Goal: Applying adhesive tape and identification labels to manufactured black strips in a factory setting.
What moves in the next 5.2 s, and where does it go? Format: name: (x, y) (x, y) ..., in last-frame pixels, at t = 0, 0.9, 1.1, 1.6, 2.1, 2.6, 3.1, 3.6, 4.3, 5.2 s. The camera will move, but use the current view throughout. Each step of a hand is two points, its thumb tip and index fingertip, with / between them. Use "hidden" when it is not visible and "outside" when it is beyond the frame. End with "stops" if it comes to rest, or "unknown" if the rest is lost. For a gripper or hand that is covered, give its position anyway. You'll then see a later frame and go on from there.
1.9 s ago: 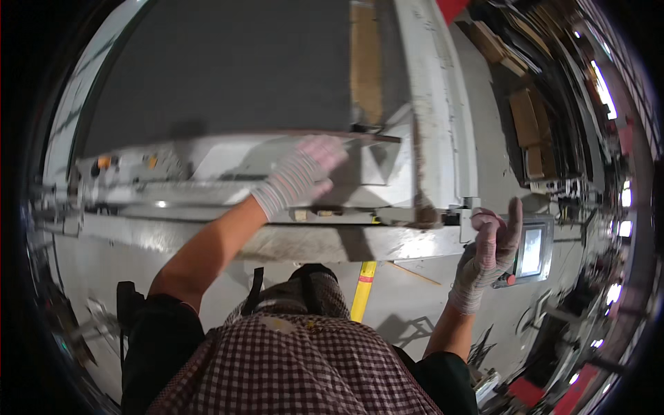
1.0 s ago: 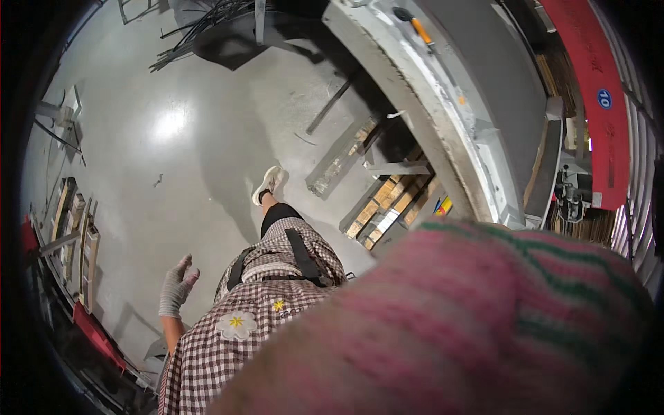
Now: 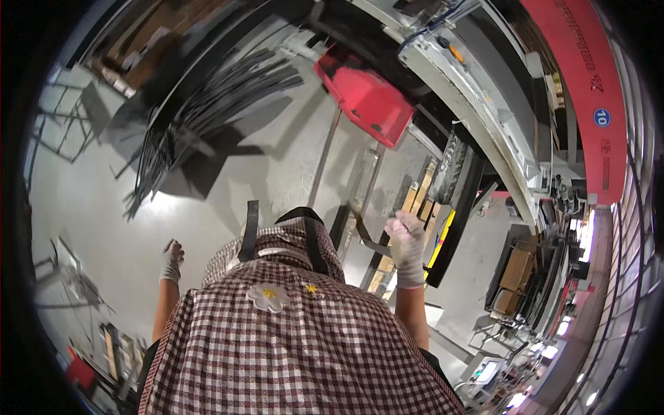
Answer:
bunch of loose thin black strips: hidden hidden hidden outside (458, 1) (439, 9) outside outside outside outside
left hand: (176, 241)/(178, 239) (241, 142)/(239, 121) (332, 70)/(330, 27) (379, 21)/outside (433, 2)/(427, 3) outside/(428, 8) (462, 14)/(434, 15) outside outside (378, 28)/(372, 26)
right hand: (395, 222)/(397, 215) (477, 148)/(473, 138) (514, 124)/(518, 125) (488, 72)/(489, 81) (485, 73)/(487, 84) (481, 71)/(481, 83) (479, 71)/(480, 79) (482, 81)/(485, 91) (477, 79)/(480, 88) (485, 75)/(484, 80)

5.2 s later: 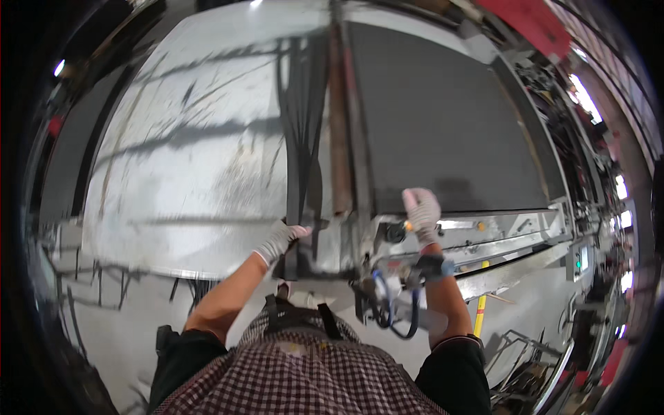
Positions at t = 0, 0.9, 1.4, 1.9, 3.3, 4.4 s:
bunch of loose thin black strips: (303, 150) (196, 365) (200, 396) (151, 324) hidden hidden
left hand: (308, 230)/(304, 221) outside outside outside (65, 345)/(67, 347) unknown
right hand: (408, 194)/(411, 194) (196, 343)/(188, 340) (188, 328)/(183, 327) (160, 357)/(162, 359) (72, 315)/(75, 315) unknown

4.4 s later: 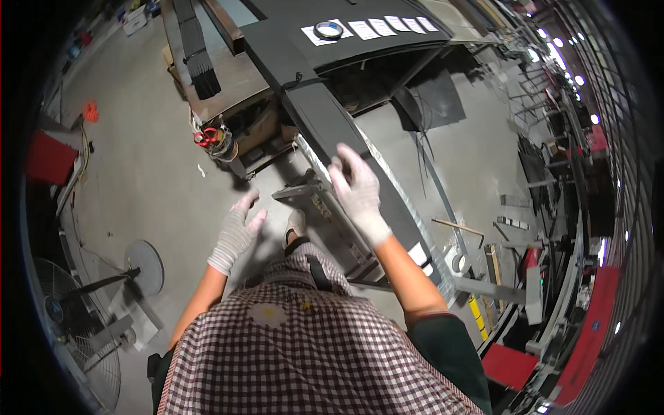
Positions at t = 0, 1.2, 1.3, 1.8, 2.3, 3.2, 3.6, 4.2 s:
bundle of black strips: (334, 135) (302, 99) (299, 96) (309, 98) (301, 96) (317, 116) (313, 113) (322, 100)
left hand: (263, 214)/(255, 192) (292, 90)/(287, 97) (291, 90)/(287, 96) (287, 90)/(286, 96) (289, 92)/(289, 95) (302, 102)/(281, 110) (300, 96)/(289, 96) (291, 96)/(288, 97)
right hand: (333, 171)/(342, 150) (304, 87)/(308, 84) (303, 86)/(307, 83) (364, 59)/(365, 65) (301, 84)/(306, 82) (317, 96)/(313, 103) (304, 108)/(296, 115) (300, 96)/(306, 99)

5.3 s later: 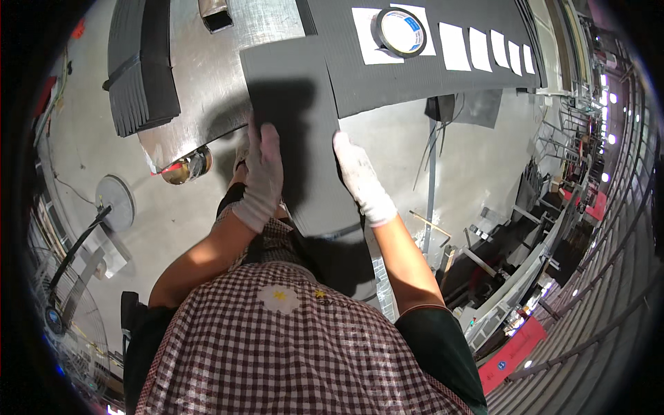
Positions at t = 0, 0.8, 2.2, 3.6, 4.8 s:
bundle of black strips: (316, 197) (327, 204) (335, 205) (327, 214) (320, 207)
roll of black tape: (399, 32) (405, 32) (364, 126) hidden (399, 216)
rusty square metal tube: (215, 13) (215, 13) (215, 13) (215, 13) outside
left hand: (269, 131)/(259, 118) (297, 122)/(268, 100) (281, 127)/(277, 115) (313, 166)/(326, 145) (277, 1)/outside
right hand: (337, 135)/(327, 130) (416, 55)/(412, 41) (280, 161)/(304, 132) (343, 139)/(345, 135) (418, 217)/(413, 205)

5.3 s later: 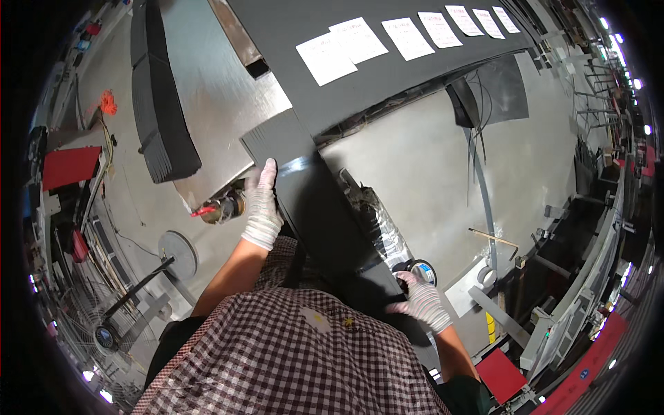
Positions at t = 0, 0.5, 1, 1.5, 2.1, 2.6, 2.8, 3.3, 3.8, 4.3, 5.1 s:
bundle of black strips: (332, 233) (282, 195) (190, 86) (177, 71) stops
roll of black tape: (419, 276) (408, 308) (336, 224) (252, 121) (332, 133) (394, 148) (416, 155) (365, 152) (389, 144) (398, 153) (407, 128)
bundle of black strips: hidden hidden hidden (285, 30) (285, 30) (285, 30) (285, 30) (276, 19) (301, 55) (311, 77) (318, 86)
white paper label with red writing: (325, 59) (325, 59) (325, 59) (325, 59) (325, 59) (325, 59) (325, 59) (325, 59) (334, 69) (352, 99) (377, 122)
left hand: (268, 161)/(263, 157) (208, 135)/(244, 128) (165, 145)/(155, 132) (178, 141)/(166, 127) (187, 152)/(159, 128) (218, 138)/(209, 120) (293, 78)/(276, 87) (315, 88)/(288, 97) (321, 104)/(301, 107) (345, 149)/(320, 149) (368, 134)/(335, 94)
right hand: (387, 311)/(401, 273) (366, 331)/(389, 303) (172, 56)/(209, 30) (225, 108)/(235, 99) (430, 255)/(433, 258) (452, 218)/(451, 220) (423, 132)/(428, 131) (365, 112)/(361, 110) (394, 125)/(386, 125) (387, 174)/(394, 170) (406, 139)/(406, 138)

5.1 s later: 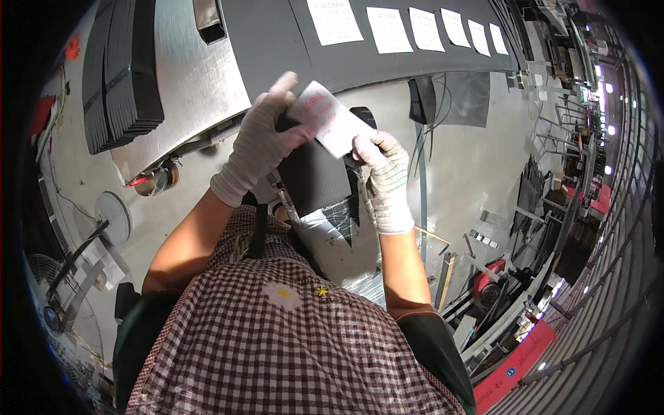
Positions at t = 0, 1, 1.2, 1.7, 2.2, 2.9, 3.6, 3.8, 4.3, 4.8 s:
roll of black tape: (361, 127) (342, 124) (342, 114) (322, 128) (299, 145) (312, 141) (325, 138) (315, 151) (345, 118) hidden
bundle of black strips: (278, 62) (278, 62) (278, 62) (271, 75) (261, 68) (289, 77) (281, 113) (281, 113) (296, 102) (290, 104)
white paper label with red writing: (330, 119) (295, 118) (295, 118) (293, 115) (289, 105) (298, 105) (331, 237) (331, 237) hidden hidden
left hand: (317, 130)/(291, 77) (262, 149)/(265, 154) (267, 146)/(276, 137) (309, 145)/(309, 136) (296, 146)/(281, 113) (306, 150)/(313, 121) (298, 170)/(286, 154) (249, 168)/(251, 165) (282, 144)/(286, 122) (259, 145)/(258, 133)
right hand: (358, 141)/(357, 139) (328, 128)/(340, 123) (302, 156)/(328, 124) (275, 160)/(303, 119) (290, 172)/(319, 114) (328, 127)/(332, 125) (341, 175)/(309, 152) (305, 159)/(303, 143) (276, 152)/(308, 107) (274, 155)/(304, 104)

